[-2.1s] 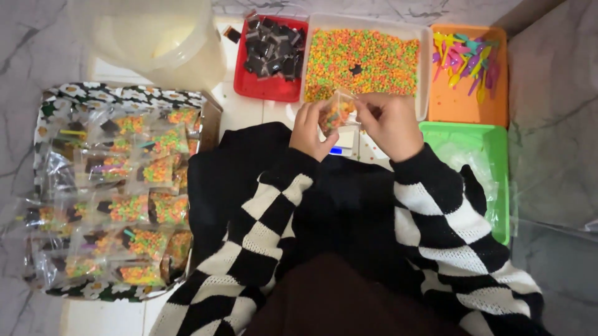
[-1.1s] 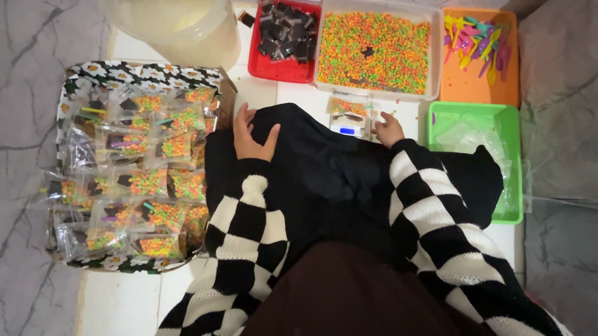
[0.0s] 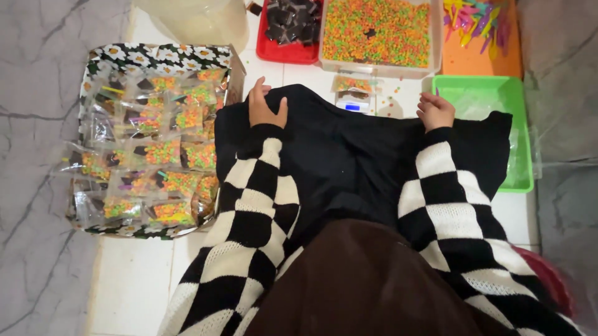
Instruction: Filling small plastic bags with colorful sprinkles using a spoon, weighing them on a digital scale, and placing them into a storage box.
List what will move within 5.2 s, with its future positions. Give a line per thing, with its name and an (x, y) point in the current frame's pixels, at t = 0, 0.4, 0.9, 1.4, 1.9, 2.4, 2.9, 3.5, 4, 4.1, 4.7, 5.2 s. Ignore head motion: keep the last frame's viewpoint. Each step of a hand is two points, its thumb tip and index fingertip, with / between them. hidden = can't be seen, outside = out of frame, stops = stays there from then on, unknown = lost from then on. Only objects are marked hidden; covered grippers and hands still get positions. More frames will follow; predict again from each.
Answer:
clear bag of sprinkles with teal spoon: (354, 85) (354, 85) (354, 85) (354, 85) (354, 85) (354, 85) (349, 81) (382, 25) (389, 26) (388, 29) (387, 34) (388, 37)
left hand: (286, 101)/(264, 79) (279, 98)/(257, 80) (279, 97)/(260, 80) (279, 95)/(262, 79) (280, 95)/(268, 82) (288, 104)/(282, 92) (290, 105)/(284, 93) (297, 112)/(295, 97) (320, 120)/(324, 107) (322, 119)/(329, 108) (323, 122)/(334, 111) (323, 122)/(333, 112)
right hand: (425, 103)/(425, 92) (420, 104)/(416, 93) (419, 101)/(415, 92) (418, 100)/(414, 92) (416, 98)/(413, 91) (380, 91)/(392, 88) (371, 93)/(375, 94) (398, 51)/(400, 52) (406, 50)/(408, 51) (406, 56)/(406, 55) (401, 56)/(403, 57) (403, 57)/(404, 60)

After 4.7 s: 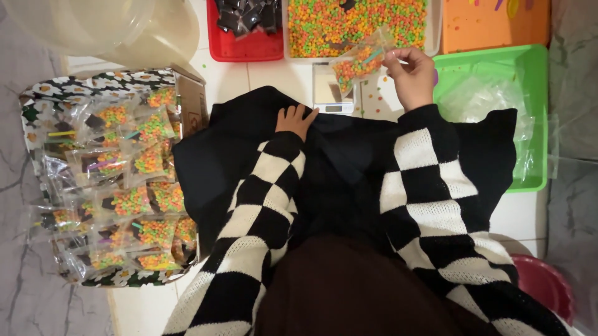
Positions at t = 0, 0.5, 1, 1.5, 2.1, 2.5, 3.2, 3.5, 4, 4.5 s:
clear bag of sprinkles with teal spoon: (360, 62) (361, 64) (360, 67) (355, 76) (349, 84) (346, 88) (332, 94) (323, 94) stops
left hand: (304, 123)/(315, 107) (305, 123)/(315, 108) (304, 122)/(313, 108) (292, 140)/(294, 133) (298, 141)/(298, 136) (299, 142)/(300, 137) (299, 141)/(300, 136) (296, 142)/(297, 136) (294, 148)/(295, 143) (291, 141)/(293, 129)
right hand: (388, 57)/(391, 58) (390, 58)/(393, 61) (390, 61)/(392, 63) (389, 64)/(391, 68) (386, 74)/(386, 72) (384, 78)/(384, 76) (365, 91)/(373, 83) (375, 85)/(390, 76) (392, 80)/(406, 68) (362, 72)/(377, 65)

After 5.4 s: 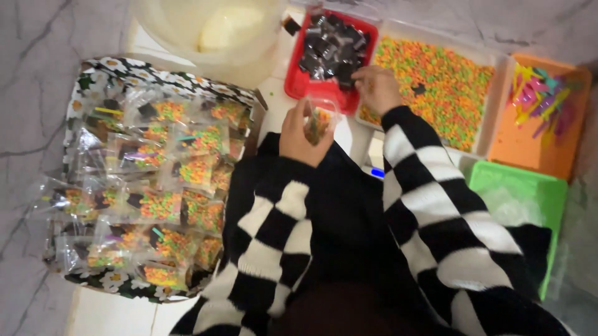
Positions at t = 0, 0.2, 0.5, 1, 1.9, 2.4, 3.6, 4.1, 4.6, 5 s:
clear bag of sprinkles with teal spoon: (320, 121) (310, 128) (309, 137) (338, 154) (416, 295) outside outside outside stops
small dark sachet: hidden hidden (351, 71) (355, 140) (438, 307) outside outside outside outside outside
left hand: (335, 131)/(309, 99) (326, 139)/(295, 106) (324, 147)/(293, 111) (354, 171)/(327, 127) (434, 316)/(439, 293) outside outside outside outside outside
right hand: (359, 84)/(354, 78) (342, 86)/(343, 69) (340, 82)/(342, 82) (354, 149)/(367, 136) (435, 297)/(446, 303) outside outside outside outside outside

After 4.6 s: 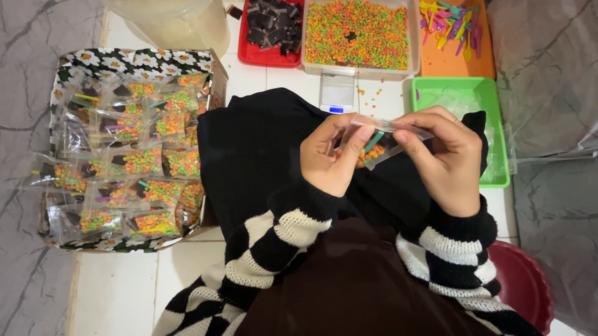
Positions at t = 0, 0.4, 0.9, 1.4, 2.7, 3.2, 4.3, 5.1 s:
clear bag of sprinkles with teal spoon: (377, 145) (378, 147) (377, 147) (373, 155) (265, 133) (117, 129) hidden hidden
left hand: (368, 135)/(368, 124) (369, 138)/(370, 127) (374, 133)/(374, 123) (379, 140)/(376, 135) (256, 132)/(253, 121) (88, 130)/(89, 130) (315, 89)/(313, 76) (395, 102)/(396, 91)
right hand: (394, 136)/(398, 126) (397, 134)/(403, 126) (394, 126)/(397, 124) (390, 141)/(397, 132) (334, 139)/(329, 95) (415, 103)/(419, 97) (478, 98)/(484, 88) (467, 82)/(481, 68)

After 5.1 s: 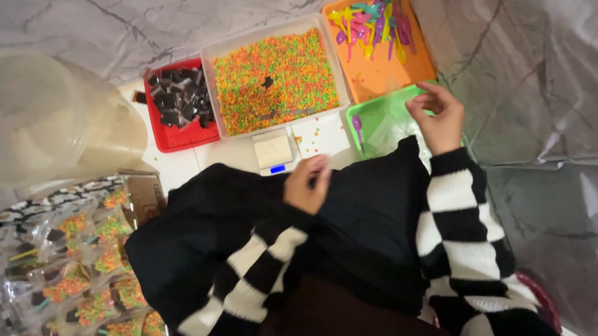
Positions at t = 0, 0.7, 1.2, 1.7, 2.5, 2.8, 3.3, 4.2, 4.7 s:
small clear plastic bag: (404, 117) (324, 147) (327, 147) (334, 153) (323, 127) (318, 130) (323, 134) (319, 146) (315, 151)
small yellow plastic spoon: hidden hidden hidden hidden hidden hidden (358, 76) (335, 131) (318, 164)
left hand: (329, 169)/(325, 156) (339, 163)/(339, 159) (334, 161)/(329, 163) (329, 167)/(326, 164) (341, 148)/(321, 99) (333, 148)/(312, 100) (336, 148)/(315, 106) (335, 163)/(312, 119) (332, 169)/(307, 124)
right hand: (409, 105)/(421, 84) (332, 160)/(342, 149) (340, 158)/(345, 147) (350, 160)/(352, 156) (368, 62)/(362, 51) (377, 61)/(376, 60) (364, 90)/(358, 68) (324, 144)/(330, 128) (323, 149)/(324, 138)

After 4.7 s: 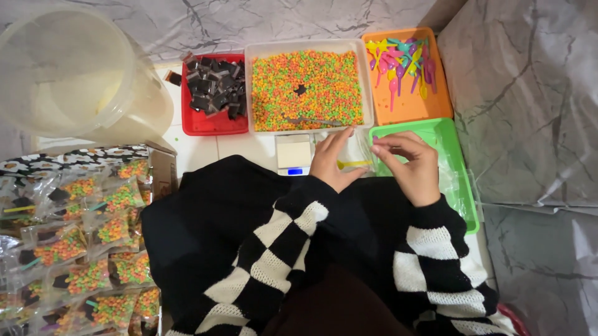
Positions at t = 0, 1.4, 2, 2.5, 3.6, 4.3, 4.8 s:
small clear plastic bag: (355, 152) (245, 105) (256, 105) (271, 100) (267, 107) (279, 109) (261, 104)
small yellow plastic spoon: (355, 164) (246, 115) (255, 114) (272, 107) (267, 115) (280, 113) (261, 111)
metal spoon: (315, 121) (291, 81) (305, 107) (303, 71) (312, 107) (290, 76) (297, 108)
left hand: (367, 172)/(354, 125) (267, 117)/(229, 84) (265, 116)/(249, 92) (277, 113)/(263, 87) (274, 122)/(261, 95) (291, 119)/(268, 91) (280, 114)/(249, 87)
right hand: (372, 149)/(376, 139) (310, 77)/(307, 82) (322, 99)/(321, 102) (330, 58)/(325, 65) (333, 100)/(332, 103) (309, 73)/(305, 80) (308, 104)/(305, 109)

